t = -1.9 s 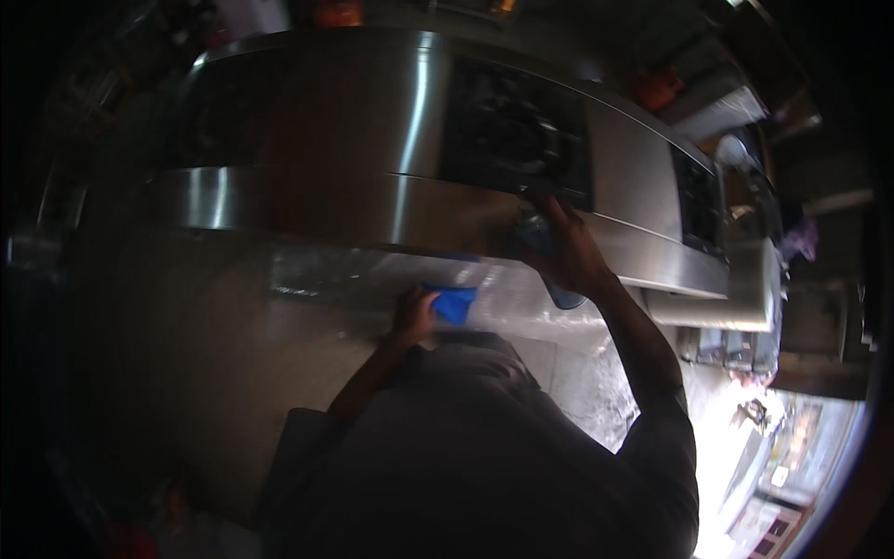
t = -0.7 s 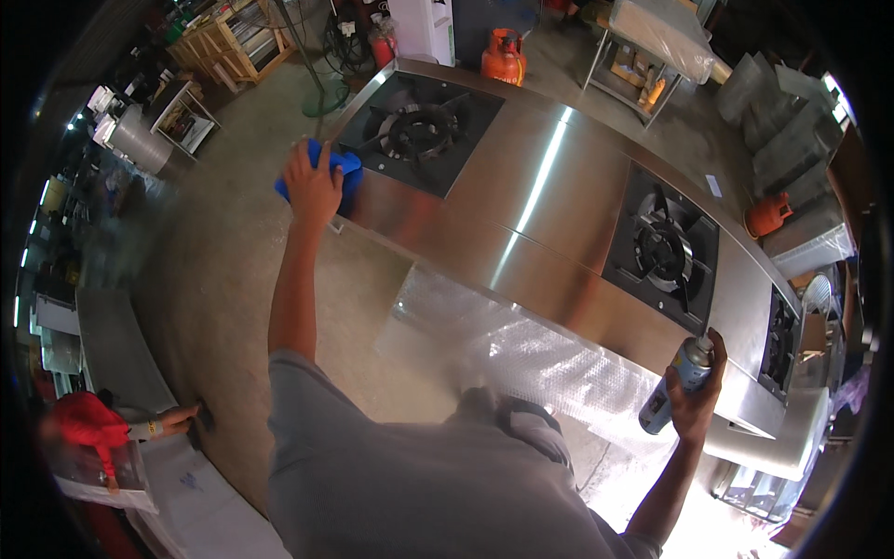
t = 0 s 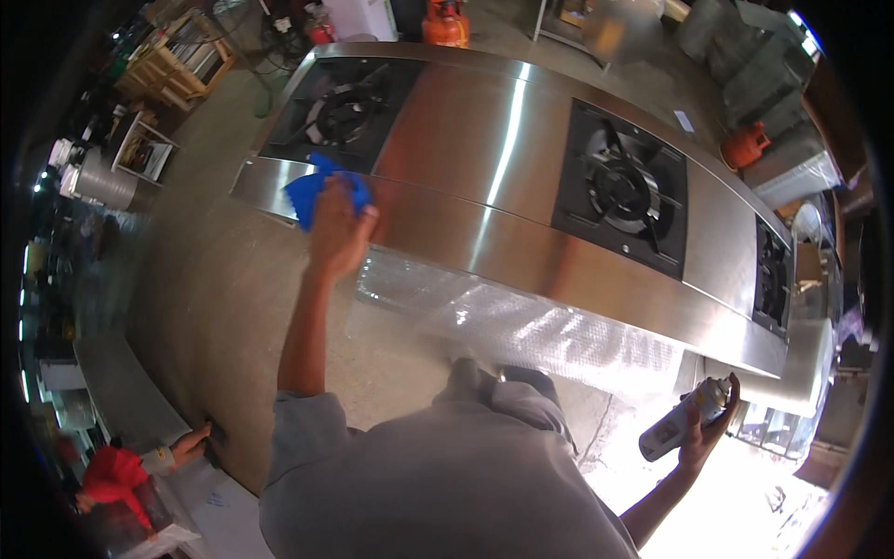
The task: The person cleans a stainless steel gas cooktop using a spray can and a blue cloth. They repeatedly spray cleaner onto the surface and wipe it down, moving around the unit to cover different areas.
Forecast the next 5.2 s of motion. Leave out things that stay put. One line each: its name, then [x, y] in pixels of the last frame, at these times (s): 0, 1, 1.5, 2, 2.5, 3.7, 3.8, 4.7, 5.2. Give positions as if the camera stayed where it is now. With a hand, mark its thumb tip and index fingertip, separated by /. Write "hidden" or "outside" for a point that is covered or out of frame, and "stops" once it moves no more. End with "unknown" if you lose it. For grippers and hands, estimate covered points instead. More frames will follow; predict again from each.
blue cloth: [326, 194] [703, 308] [768, 353] [749, 338] [772, 349] [770, 332] [769, 333] [761, 343] [717, 336]
light blue spray can: [683, 421] [705, 471] [748, 447] [773, 421] [767, 377] [755, 304] [762, 279] [753, 280] [729, 391]
left hand: [394, 221]/[372, 184] [704, 340]/[706, 301] [758, 397]/[771, 367] [746, 365]/[749, 334] [767, 379]/[772, 348] [765, 357]/[770, 326] [765, 362]/[770, 331] [759, 379]/[760, 351] [723, 342]/[712, 327]
right hand: [689, 402]/[731, 371] [712, 467]/[728, 452] [756, 444]/[766, 436] [781, 415]/[785, 406] [765, 372]/[772, 352] [755, 293]/[760, 275] [762, 270]/[768, 254] [756, 273]/[757, 253] [731, 377]/[731, 369]

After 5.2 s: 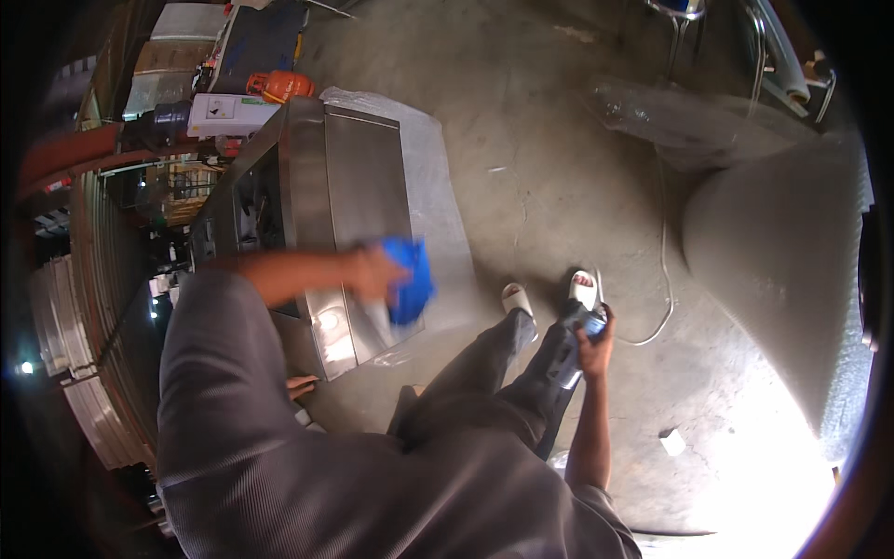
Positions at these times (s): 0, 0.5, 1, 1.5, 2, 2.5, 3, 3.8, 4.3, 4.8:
blue cloth: [405, 279] [393, 282] [397, 310] [378, 281] [377, 211] [371, 180] [379, 173] [395, 239] [365, 281] [317, 119]
light blue spray can: [580, 348] [631, 312] [568, 337] [459, 350] [613, 328] [457, 355] [639, 334] [552, 276] [461, 222] [576, 303]
left hand: [392, 292]/[403, 267] [379, 295]/[398, 261] [383, 325]/[398, 291] [370, 321]/[385, 286] [387, 269]/[399, 235] [371, 226]/[377, 190] [383, 227]/[392, 199] [387, 271]/[399, 243] [354, 315]/[368, 277] [328, 170]/[327, 128]
right hand: [576, 321]/[601, 301] [635, 288]/[662, 271] [550, 329]/[570, 288] [445, 342]/[461, 305] [611, 304]/[637, 283] [445, 348]/[456, 310] [633, 313]/[658, 292] [540, 260]/[561, 228] [441, 215]/[456, 167] [566, 280]/[590, 250]

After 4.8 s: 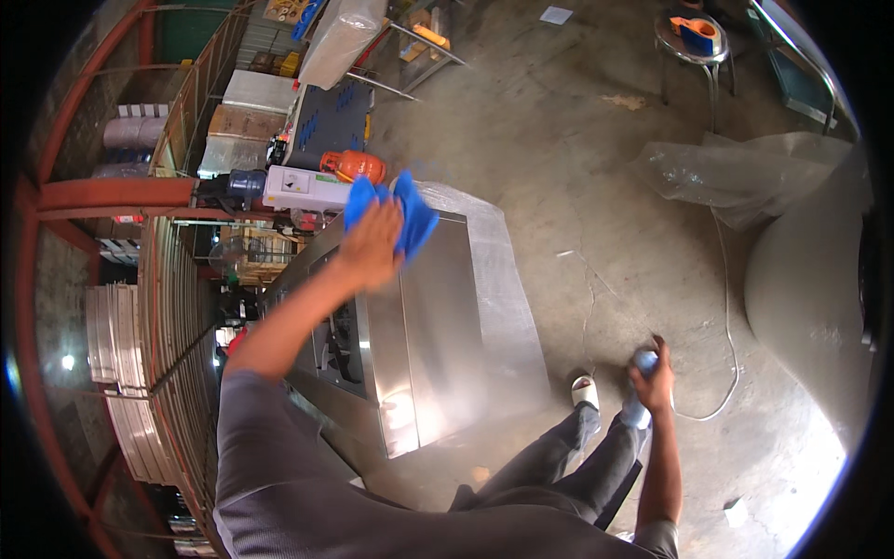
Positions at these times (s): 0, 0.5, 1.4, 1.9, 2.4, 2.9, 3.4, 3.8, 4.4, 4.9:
blue cloth: [391, 214] [427, 432] [435, 240] [442, 234] [438, 314] [380, 232] [338, 254] [307, 274] [289, 294] [278, 300]
light blue spray can: [640, 389] [465, 356] [669, 429] [706, 341] [645, 144] [508, 66] [400, 115] [363, 125] [320, 154] [299, 189]
left hand: [403, 263]/[401, 223] [407, 458]/[422, 433] [444, 293]/[450, 267] [445, 276]/[451, 250] [427, 343]/[439, 314] [396, 220]/[369, 239] [351, 248]/[329, 260] [316, 272]/[299, 277] [294, 291]/[283, 295] [281, 298]/[273, 301]
right hand: [631, 367]/[654, 334] [457, 355]/[447, 310] [666, 411]/[694, 379] [701, 311]/[726, 272] [622, 119]/[627, 97] [490, 68]/[477, 54] [391, 121]/[380, 120] [357, 134]/[351, 133] [318, 160]/[313, 162] [297, 194]/[294, 192]

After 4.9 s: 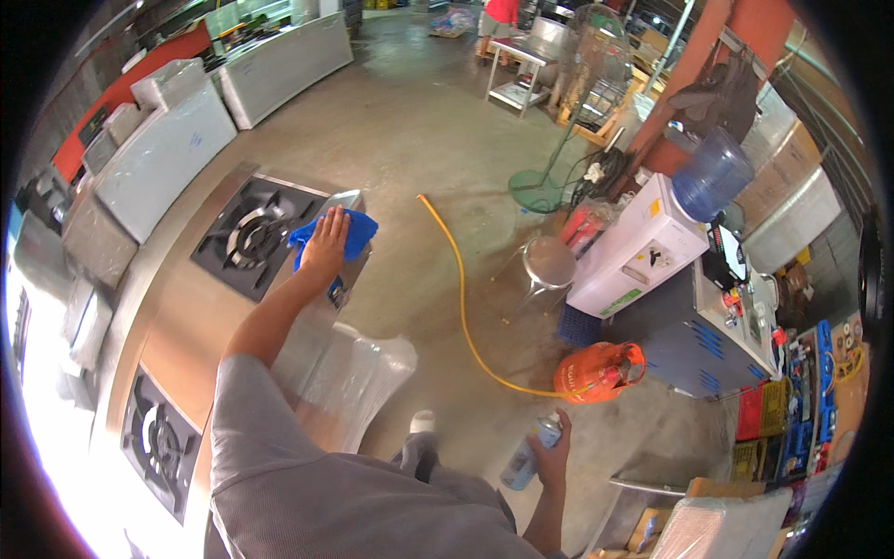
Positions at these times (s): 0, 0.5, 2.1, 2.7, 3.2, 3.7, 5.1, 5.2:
blue cloth: [335, 235] [315, 248] [571, 425] [695, 385] [754, 415] [767, 407] [779, 365] [782, 363]
light blue spray can: [531, 451] [533, 421] [665, 468] [723, 462] [753, 453] [788, 425] [791, 367] [793, 363]
left hand: [337, 245]/[344, 214] [316, 287]/[316, 247] [595, 421]/[590, 411] [702, 387]/[694, 385] [756, 409]/[752, 409] [769, 402]/[765, 403] [783, 362]/[780, 365] [785, 361]/[781, 365]
right hand: [528, 441]/[556, 413] [525, 408]/[544, 379] [670, 455]/[682, 449] [726, 457]/[730, 472] [754, 448]/[757, 459] [786, 420]/[792, 426] [790, 363]/[794, 365] [791, 357]/[796, 357]

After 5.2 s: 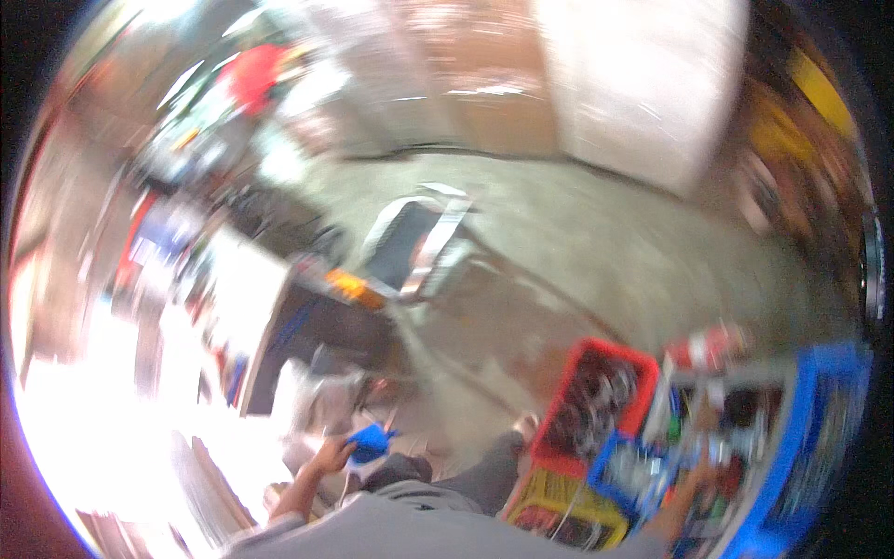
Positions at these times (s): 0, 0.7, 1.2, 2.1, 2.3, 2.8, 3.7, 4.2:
blue cloth: [369, 443] [310, 479] [261, 481] [178, 392] [166, 371] [155, 367] [152, 353] [142, 341]
left hand: [355, 443]/[354, 445] [304, 489]/[311, 482] [241, 483]/[249, 480] [168, 391]/[173, 387] [157, 371]/[159, 367] [153, 369]/[155, 369] [149, 356]/[150, 355] [143, 347]/[144, 344]
right hand: [712, 430]/[737, 434] [357, 431]/[369, 425] [264, 470]/[271, 471] [182, 385]/[185, 388] [173, 366]/[175, 371] [155, 361]/[157, 364] [152, 352]/[154, 355] [139, 341]/[141, 342]

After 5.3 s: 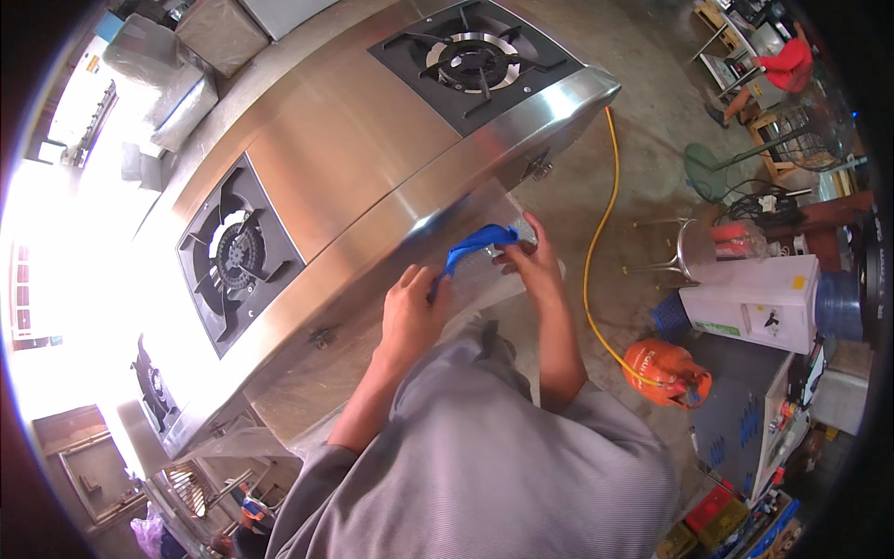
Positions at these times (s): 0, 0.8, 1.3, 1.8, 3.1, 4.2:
blue cloth: [478, 243] [442, 227] [562, 115] [596, 90] [245, 374] [173, 426]
left hand: [446, 282]/[442, 275] [439, 322]/[435, 291] [421, 334]/[420, 314] [410, 337]/[407, 316] [343, 459]/[337, 446] [255, 514]/[254, 509]
right hand: [506, 242]/[512, 225] [421, 208]/[425, 203] [550, 106]/[579, 109] [585, 79]/[610, 77] [263, 368]/[238, 379] [171, 435]/[158, 409]

